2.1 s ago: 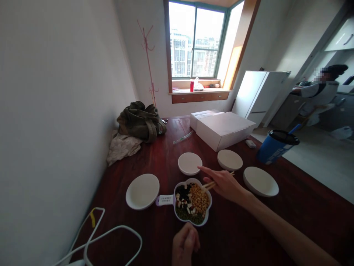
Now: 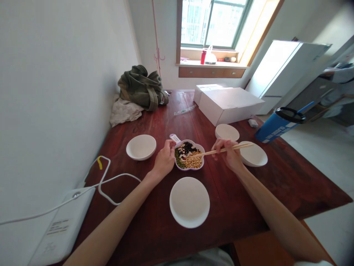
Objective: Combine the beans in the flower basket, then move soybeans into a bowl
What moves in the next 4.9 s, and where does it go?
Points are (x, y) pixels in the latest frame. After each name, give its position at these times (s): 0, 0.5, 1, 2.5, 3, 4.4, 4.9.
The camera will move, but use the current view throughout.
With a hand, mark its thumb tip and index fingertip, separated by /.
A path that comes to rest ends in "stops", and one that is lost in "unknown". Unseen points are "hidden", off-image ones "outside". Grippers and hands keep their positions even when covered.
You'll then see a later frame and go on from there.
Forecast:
white bowl: (189, 202) (189, 202) (191, 201) (188, 194) stops
pair of wooden chopsticks: (221, 151) (215, 155) stops
left hand: (173, 147)/(175, 145) (167, 155)/(168, 155) (180, 187)/(183, 180) (179, 177)/(178, 176) stops
right hand: (226, 139)/(218, 154) (218, 142)/(214, 157) (216, 142)/(214, 157) (216, 143)/(214, 157) (215, 145)/(213, 158) (216, 145)/(214, 160) (218, 143)/(216, 158)

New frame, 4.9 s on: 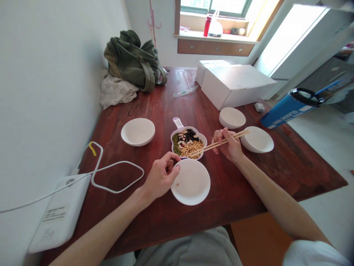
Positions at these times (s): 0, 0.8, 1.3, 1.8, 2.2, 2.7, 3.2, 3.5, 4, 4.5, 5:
right hand: (225, 128)/(221, 145) (223, 133)/(218, 147) (222, 130)/(219, 144) (229, 130)/(220, 145) (226, 128)/(222, 143) (233, 129)/(226, 143) (224, 130)/(223, 144) (224, 129)/(223, 143) (223, 130)/(222, 144) (223, 130)/(221, 144) (226, 128)/(224, 143)

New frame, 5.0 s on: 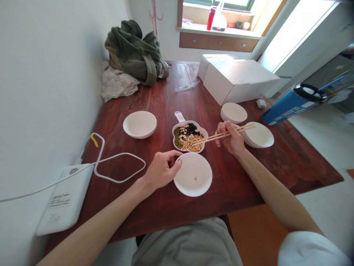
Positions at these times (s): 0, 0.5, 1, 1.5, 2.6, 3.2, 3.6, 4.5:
pair of wooden chopsticks: (223, 134) (224, 138) (225, 139) (224, 138) (218, 152) (220, 144) (223, 149) (228, 138)
left hand: (181, 160)/(184, 158) (181, 161)/(185, 159) (182, 161)/(184, 159) (181, 161)/(184, 158) (186, 160)/(186, 162) (187, 158)/(187, 158) (189, 160)/(189, 158) (187, 157)/(187, 152)
right hand: (227, 122)/(225, 136) (221, 133)/(217, 145) (225, 128)/(217, 145) (218, 130)/(218, 142) (219, 153)/(216, 152) (211, 152)/(209, 147) (209, 156)/(207, 153) (218, 143)/(213, 145)

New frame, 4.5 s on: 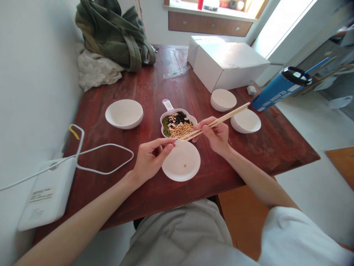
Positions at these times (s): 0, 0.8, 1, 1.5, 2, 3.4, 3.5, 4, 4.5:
pair of wooden chopsticks: (213, 123) (207, 123) stops
left hand: (173, 146)/(175, 141) (170, 143)/(171, 146) stops
right hand: (203, 128)/(199, 131) (196, 125)/(196, 129) (196, 123)/(196, 128) (197, 122)/(196, 125) (198, 121)/(196, 125) (197, 123)/(195, 126) (196, 123)/(195, 126) (198, 121)/(196, 125) (200, 123)/(198, 125)

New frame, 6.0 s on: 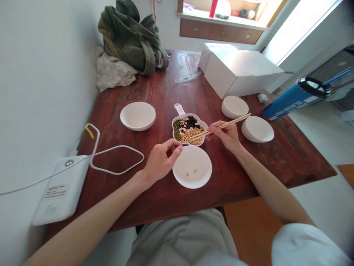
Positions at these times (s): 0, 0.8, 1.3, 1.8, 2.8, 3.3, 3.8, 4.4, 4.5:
right hand: (211, 128)/(208, 131) (210, 130)/(207, 131) (210, 129)/(207, 131) (214, 127)/(210, 129) (209, 130)/(206, 132) (209, 129)/(206, 132) (217, 125)/(212, 128) (224, 129)/(218, 133) (226, 125)/(219, 129)

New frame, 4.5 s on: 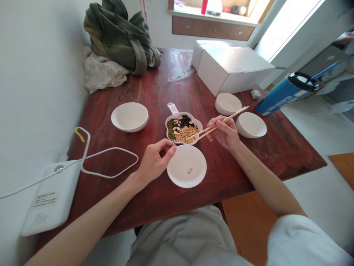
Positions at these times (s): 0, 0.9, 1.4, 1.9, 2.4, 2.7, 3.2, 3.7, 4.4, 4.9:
pair of wooden chopsticks: (217, 126) (209, 133) (210, 130) (214, 129) (214, 130) (212, 127) (218, 134) (229, 126) (213, 137) (219, 133)
left hand: (177, 147)/(175, 151) (177, 147)/(175, 152) (177, 149)/(176, 151) (177, 149)/(176, 151) (178, 149)/(176, 151) (173, 143)/(175, 148) (168, 139)/(165, 143) (169, 139)/(167, 131) (172, 139)/(170, 128) (170, 135)/(166, 136)
right hand: (218, 122)/(212, 127) (204, 127)/(199, 137) (207, 119)/(203, 132) (220, 117)/(209, 129) (209, 121)/(206, 135) (216, 114)/(208, 129) (230, 112)/(215, 134) (221, 109)/(214, 116) (198, 129)/(195, 127) (207, 125)/(204, 126)

